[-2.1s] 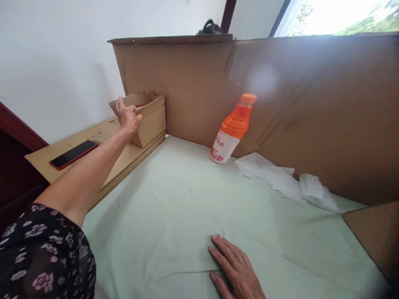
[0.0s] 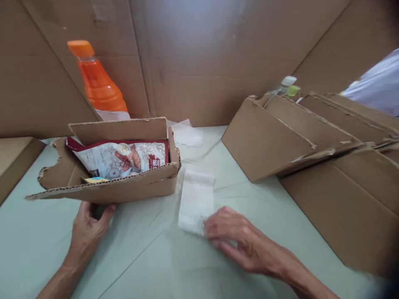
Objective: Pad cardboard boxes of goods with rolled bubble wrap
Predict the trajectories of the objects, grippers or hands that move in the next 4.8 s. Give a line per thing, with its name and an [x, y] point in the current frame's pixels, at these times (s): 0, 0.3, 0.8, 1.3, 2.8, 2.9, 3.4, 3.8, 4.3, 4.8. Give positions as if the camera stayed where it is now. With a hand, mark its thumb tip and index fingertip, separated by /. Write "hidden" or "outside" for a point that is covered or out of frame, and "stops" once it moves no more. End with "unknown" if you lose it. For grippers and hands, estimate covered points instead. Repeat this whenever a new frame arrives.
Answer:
open cardboard box of snack bags: [117, 177] [118, 168] [114, 168] [114, 168] [119, 178] [119, 178] [119, 178] [119, 178] [119, 178] [115, 172]
bubble wrap strip: [196, 199] [199, 217] [198, 220] [198, 220] [187, 246] [188, 250] [179, 249] [173, 293] [185, 234] [129, 168]
bubble wrap sheet: [187, 135] [187, 135] [183, 134] [183, 132] [185, 146] stops
right hand: [219, 236]/[205, 233] [218, 190]/[209, 190] [194, 142]/[188, 141] [200, 132]/[196, 129] [203, 294]/[191, 286] [204, 290]/[193, 283] [197, 275]/[187, 267] [188, 296]/[182, 281] [201, 259]/[198, 243] [131, 159]/[134, 162]

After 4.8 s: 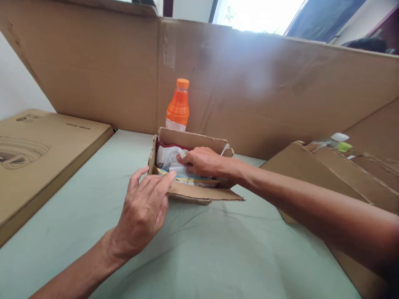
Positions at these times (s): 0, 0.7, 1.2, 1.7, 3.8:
open cardboard box of snack bags: [190, 170] [182, 170] [158, 196] [238, 219] outside
bubble wrap strip: [184, 170] [182, 166] [182, 166] [182, 166] outside
left hand: [161, 192]/[178, 172] [157, 183]/[150, 170] unknown
right hand: [189, 164]/[189, 167] [216, 200]/[218, 179] [211, 232]/[215, 201] outside/[310, 273] outside

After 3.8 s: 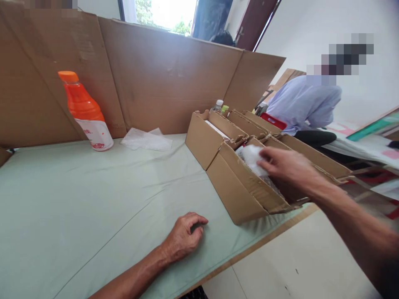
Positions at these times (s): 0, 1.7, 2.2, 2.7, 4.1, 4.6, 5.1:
bubble wrap strip: [252, 159] [149, 201] [135, 131] [148, 136] stops
bubble wrap strip: hidden hidden hidden hidden [193, 217] [186, 224] [165, 171]
left hand: [199, 230]/[208, 224] [159, 198]/[155, 196] [141, 136]/[133, 132] unknown

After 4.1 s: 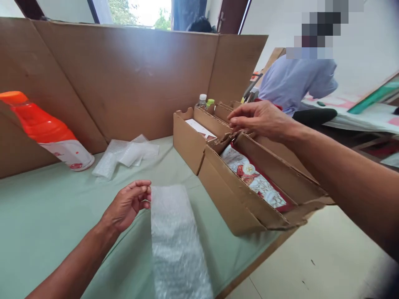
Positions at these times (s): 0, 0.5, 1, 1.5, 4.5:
bubble wrap strip: [176, 241] [177, 243] [145, 187] [121, 148] hidden
left hand: [152, 187]/[150, 183] [169, 251]/[177, 226] [133, 171]/[135, 171] [139, 173]/[136, 165] [107, 146]/[96, 137]

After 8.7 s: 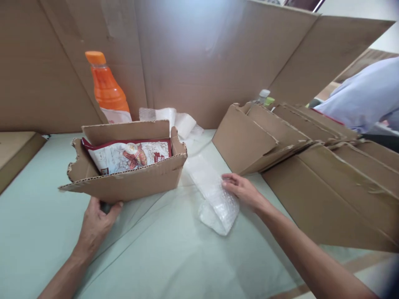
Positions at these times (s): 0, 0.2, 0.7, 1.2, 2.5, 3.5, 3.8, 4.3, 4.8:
open cardboard box of snack bags: [133, 164] [134, 165] [139, 160] [137, 156] [137, 156] [142, 150] [151, 143] stops
long bubble wrap strip: [213, 193] [210, 192] [210, 192] [207, 199] [169, 276] [155, 276] [155, 276] [154, 280] [151, 244]
right hand: [224, 180]/[223, 176] [213, 174]/[211, 163] [179, 188]/[175, 168] [221, 204]/[221, 192] [192, 190]/[193, 182] [167, 169]/[172, 159] [177, 172]/[180, 161] outside [170, 262]/[169, 238]

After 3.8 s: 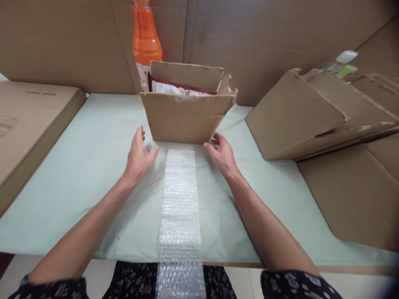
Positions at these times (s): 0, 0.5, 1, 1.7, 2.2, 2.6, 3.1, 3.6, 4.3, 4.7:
open cardboard box of snack bags: [186, 106] [186, 105] [186, 105] [186, 105] [186, 105] [186, 105] [186, 105] [186, 105] [190, 109] [181, 181]
long bubble wrap strip: [180, 220] [178, 221] [177, 195] [173, 188] [170, 197] [168, 201] [170, 200] [175, 216] [231, 178] hidden
left hand: [157, 149]/[147, 129] [167, 240]/[186, 235] [162, 222]/[163, 196] [163, 213]/[169, 203] [161, 218]/[168, 206] [161, 219]/[166, 200] [162, 203]/[160, 187] [167, 211]/[162, 187] [167, 106]/[174, 110] [125, 201]/[142, 202]
right hand: [205, 143]/[209, 133] [216, 268]/[195, 250] [191, 214]/[193, 196] [193, 218]/[188, 205] [187, 217]/[180, 205] [184, 213]/[176, 206] [183, 212]/[176, 200] [188, 222]/[187, 195] [242, 176]/[242, 176] unknown

